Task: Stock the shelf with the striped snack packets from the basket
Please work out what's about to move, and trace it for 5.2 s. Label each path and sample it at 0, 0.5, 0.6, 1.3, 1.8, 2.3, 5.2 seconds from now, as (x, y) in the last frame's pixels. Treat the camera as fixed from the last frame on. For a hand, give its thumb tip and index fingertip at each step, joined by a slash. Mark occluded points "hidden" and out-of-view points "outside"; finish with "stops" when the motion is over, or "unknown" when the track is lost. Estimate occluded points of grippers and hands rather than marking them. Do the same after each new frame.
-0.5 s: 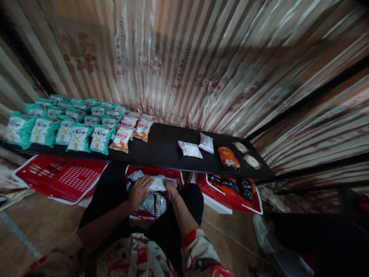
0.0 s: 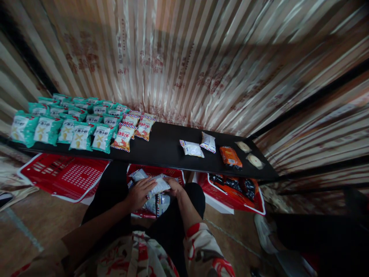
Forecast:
striped-edge snack packet: (158, 185) (160, 186) (159, 186) (154, 186) (156, 188) (158, 188) (149, 191)
right hand: (161, 180)/(162, 181) (161, 176)/(160, 180) (163, 174)/(160, 179) (160, 178)/(159, 182) (158, 183)/(160, 182) (158, 184)/(160, 181) (156, 178)/(153, 183)

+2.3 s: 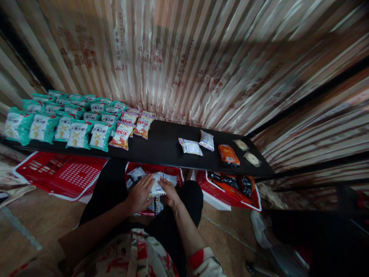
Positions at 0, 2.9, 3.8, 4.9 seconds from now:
striped-edge snack packet: (157, 185) (148, 189) (146, 173) (132, 145)
right hand: (157, 182)/(159, 179) (155, 176)/(152, 181) (157, 164)/(154, 167) (129, 152)/(132, 151)

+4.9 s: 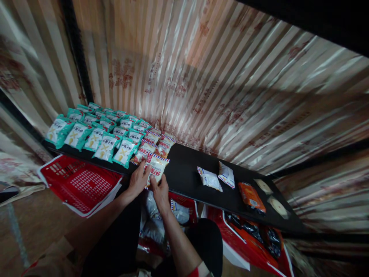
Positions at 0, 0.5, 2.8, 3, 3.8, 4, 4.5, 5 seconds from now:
striped-edge snack packet: (155, 168) (146, 158) (144, 152) stops
left hand: (150, 167)/(147, 160) (137, 172)/(135, 161) (136, 169)/(138, 159) (137, 168)/(139, 158) (140, 163)/(140, 163) (140, 162)/(140, 163) (140, 162)/(141, 162) (146, 171)/(146, 172)
right hand: (153, 176)/(154, 175) (144, 166)/(148, 164) unknown

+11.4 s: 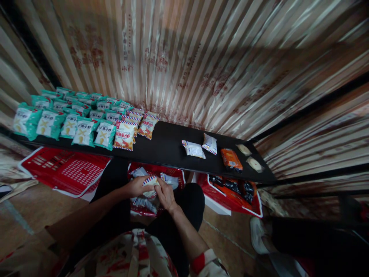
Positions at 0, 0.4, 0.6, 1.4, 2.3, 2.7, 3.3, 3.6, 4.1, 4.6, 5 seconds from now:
striped-edge snack packet: (150, 188) (152, 183) (153, 179) (150, 169) (150, 161) (149, 157) (151, 153) (151, 148) (151, 141) (150, 134) (149, 131)
left hand: (154, 188)/(154, 185) (155, 178)/(153, 177) (154, 173)/(154, 172) (149, 165)/(149, 165) (148, 162)/(147, 160) (147, 158)/(146, 155) (147, 153)/(146, 149) (146, 151)/(145, 146) (147, 149)/(144, 141) (147, 151)/(146, 141) (148, 147)/(146, 137)
right hand: (156, 185)/(153, 178) (157, 178)/(154, 178) (160, 174)/(156, 176) (159, 162)/(154, 168) (160, 159)/(153, 162) (151, 163)/(151, 158) (152, 160)/(152, 156) (151, 157)/(151, 153) (152, 149)/(151, 148) (151, 143)/(151, 141) (150, 139)/(150, 138)

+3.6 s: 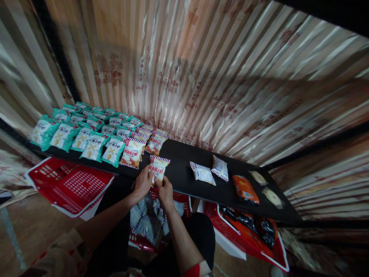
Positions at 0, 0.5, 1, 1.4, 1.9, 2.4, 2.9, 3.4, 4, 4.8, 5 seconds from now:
striped-edge snack packet: (157, 169) (158, 162) (157, 154) (157, 150) (155, 148) (154, 147) (154, 147) (154, 146) (154, 148) stops
left hand: (152, 171)/(151, 166) (153, 170)/(151, 160) (153, 172)/(153, 161) (154, 168)/(153, 156) (151, 167)/(152, 155) (151, 167)/(151, 155) (150, 166)/(151, 154) (150, 166)/(151, 153) (152, 170)/(155, 160) (155, 201)/(159, 191) (152, 204)/(157, 197)
right hand: (157, 179)/(157, 175) (158, 171)/(157, 169) (157, 163)/(157, 161) (157, 159)/(157, 157) (155, 157)/(159, 151) (157, 154)/(162, 151) (160, 148)/(161, 145) (159, 148)/(160, 145) (160, 157)/(163, 154) (159, 188)/(154, 182) (157, 195)/(153, 191)

